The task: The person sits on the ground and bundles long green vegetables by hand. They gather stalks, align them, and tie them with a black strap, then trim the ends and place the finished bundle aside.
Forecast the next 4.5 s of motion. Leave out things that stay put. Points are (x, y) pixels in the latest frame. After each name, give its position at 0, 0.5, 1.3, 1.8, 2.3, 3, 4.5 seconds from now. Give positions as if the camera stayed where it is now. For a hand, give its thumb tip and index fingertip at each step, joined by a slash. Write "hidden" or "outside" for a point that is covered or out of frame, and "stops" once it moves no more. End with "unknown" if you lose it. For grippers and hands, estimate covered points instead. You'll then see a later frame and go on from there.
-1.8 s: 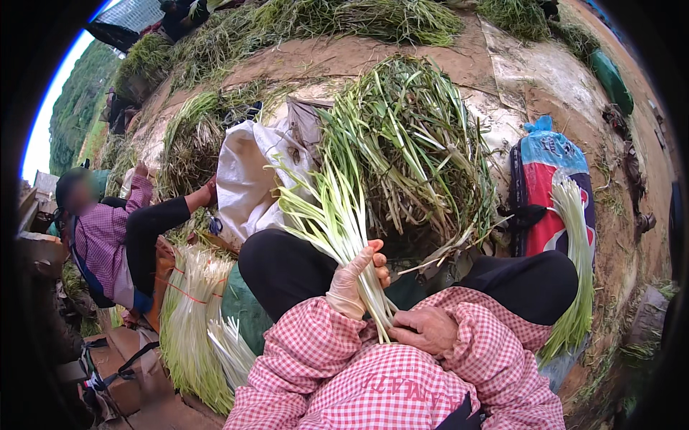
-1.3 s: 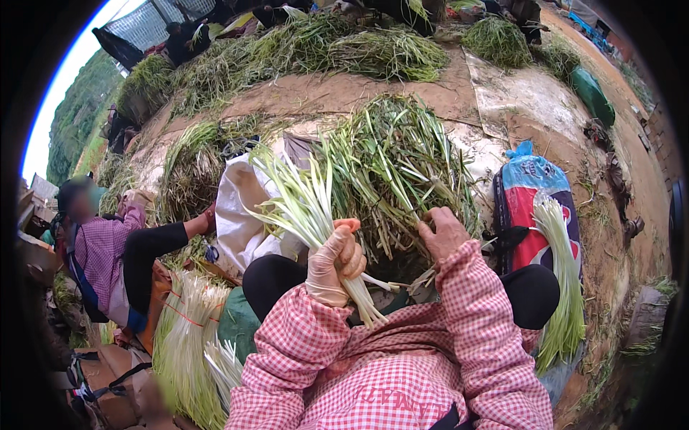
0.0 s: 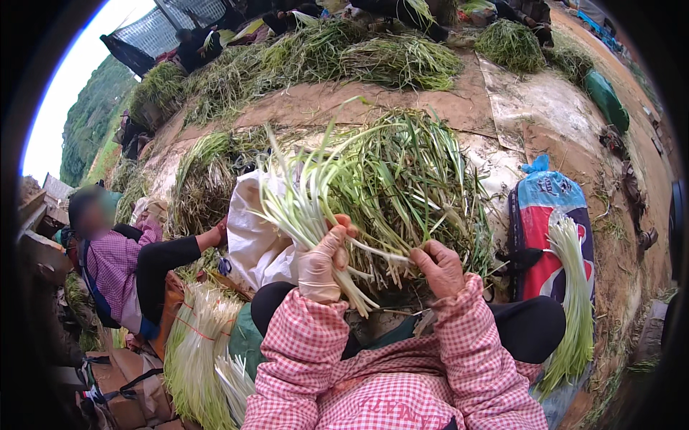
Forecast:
bunch of peeled pale green stalks: (314, 234) (307, 222) (284, 229) (310, 235) (315, 232) (359, 241) (319, 241)
single leafy green stalk: (347, 239) (338, 220) (314, 234) hidden hidden hidden hidden
single leafy green stalk: hidden hidden hidden (377, 220) (473, 173) (393, 228) (357, 257)
left hand: (341, 227)/(343, 220) (324, 201)/(330, 196) (287, 207)/(297, 199) (326, 218)/(333, 214) (333, 222)/(338, 215) (390, 251)/(384, 243) (324, 222)/(331, 219)
right hand: (414, 251)/(415, 261) (397, 264)/(398, 263) (409, 237)/(414, 215) (405, 242)/(411, 240) (461, 201)/(458, 201) (401, 256)/(399, 254) (441, 248)/(443, 243)

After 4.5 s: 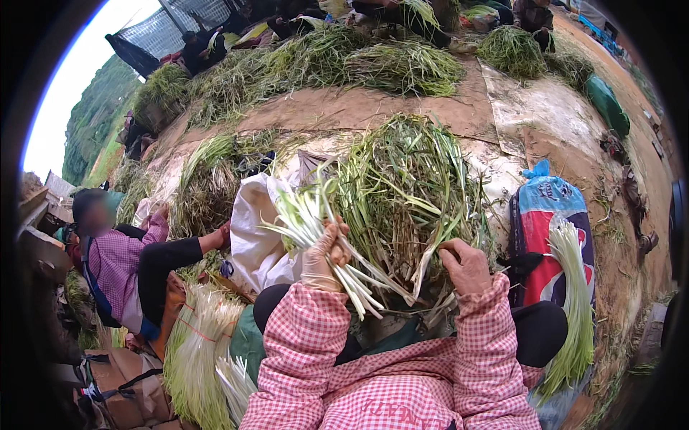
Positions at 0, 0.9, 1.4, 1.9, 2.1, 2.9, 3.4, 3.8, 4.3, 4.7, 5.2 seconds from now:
bunch of peeled pale green stalks: (323, 243) (364, 271) (359, 277) (260, 267) (284, 261) (258, 263) (264, 260) (295, 257) (298, 257) (323, 262) (340, 260)
single leafy green stalk: (439, 234) (403, 265) (389, 286) (323, 225) (320, 262) (297, 253) hidden hidden hidden hidden hidden
single leafy green stalk: hidden hidden hidden hidden hidden hidden hidden (457, 221) (451, 185) (391, 238) (369, 259)
left hand: (328, 225)/(335, 222) (389, 278)/(389, 274) (377, 276)/(382, 276) (237, 246)/(245, 242) (279, 245)/(290, 230) (249, 245)/(259, 235) (267, 244)/(273, 240) (304, 249)/(310, 243) (305, 248)/(310, 245) (347, 257)/(346, 250) (365, 264)/(362, 255)
right hand: (444, 251)/(446, 246) (401, 279)/(398, 282) (413, 282)/(412, 284) (513, 232)/(512, 226) (457, 246)/(461, 231) (372, 252)/(372, 227) (431, 212)/(438, 181) (466, 229)/(466, 216) (459, 224)/(455, 219) (409, 267)/(402, 269) (377, 298)/(379, 287)

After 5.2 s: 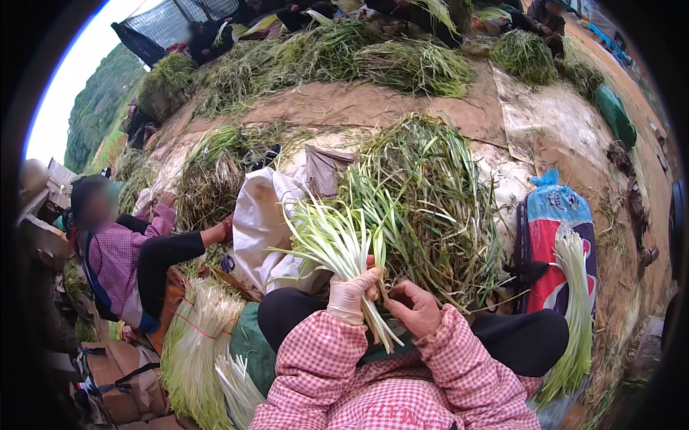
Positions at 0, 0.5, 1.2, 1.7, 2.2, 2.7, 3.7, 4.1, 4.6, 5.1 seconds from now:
bunch of peeled pale green stalks: (350, 263) (359, 269) (365, 269) (363, 269) (336, 265) (267, 237) (327, 260) (341, 278) (340, 279) (351, 282)
single leafy green stalk: (380, 263) (391, 262) (392, 265) (392, 273) (360, 265) (344, 232) (358, 248) (352, 256) hidden hidden
single leafy green stalk: hidden hidden hidden hidden hidden hidden hidden (386, 240) (390, 265) (386, 271)
left hand: (376, 268)/(372, 259) (388, 272)/(381, 265) (396, 275)/(389, 270) (394, 273)/(386, 267) (355, 257)/(356, 247) (270, 209)/(277, 199) (343, 246)/(345, 239) (346, 267)/(357, 258) (361, 269)/(361, 267) (378, 281)/(375, 273)
right hand: (386, 303)/(388, 292) (399, 275)/(397, 282) (397, 270)/(400, 268) (410, 268)/(409, 269) (426, 273)/(428, 258) (454, 246)/(455, 254) (367, 299)/(368, 292) (378, 313)/(381, 307) (399, 303)/(405, 303) (389, 294)/(388, 299)

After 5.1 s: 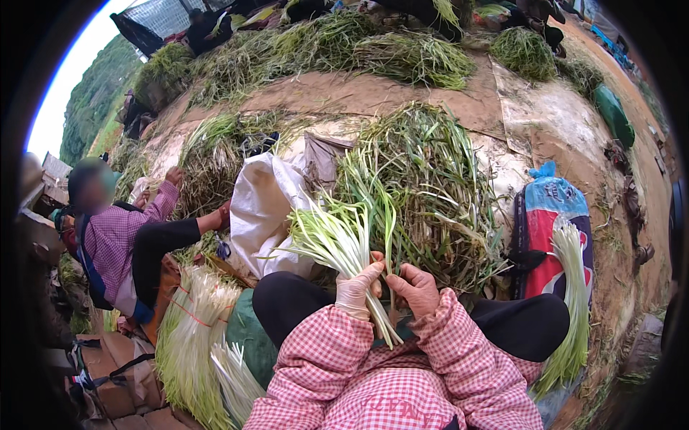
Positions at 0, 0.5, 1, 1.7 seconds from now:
single leafy green stalk: (388, 253) (374, 246) (443, 231) (384, 253)
left hand: (380, 262)/(376, 256) (370, 257)/(366, 252) (376, 259)/(373, 257) (389, 270)/(385, 269)
right hand: (391, 275)/(389, 281) (413, 294)/(418, 292) (437, 246)/(432, 250) (400, 266)/(398, 266)

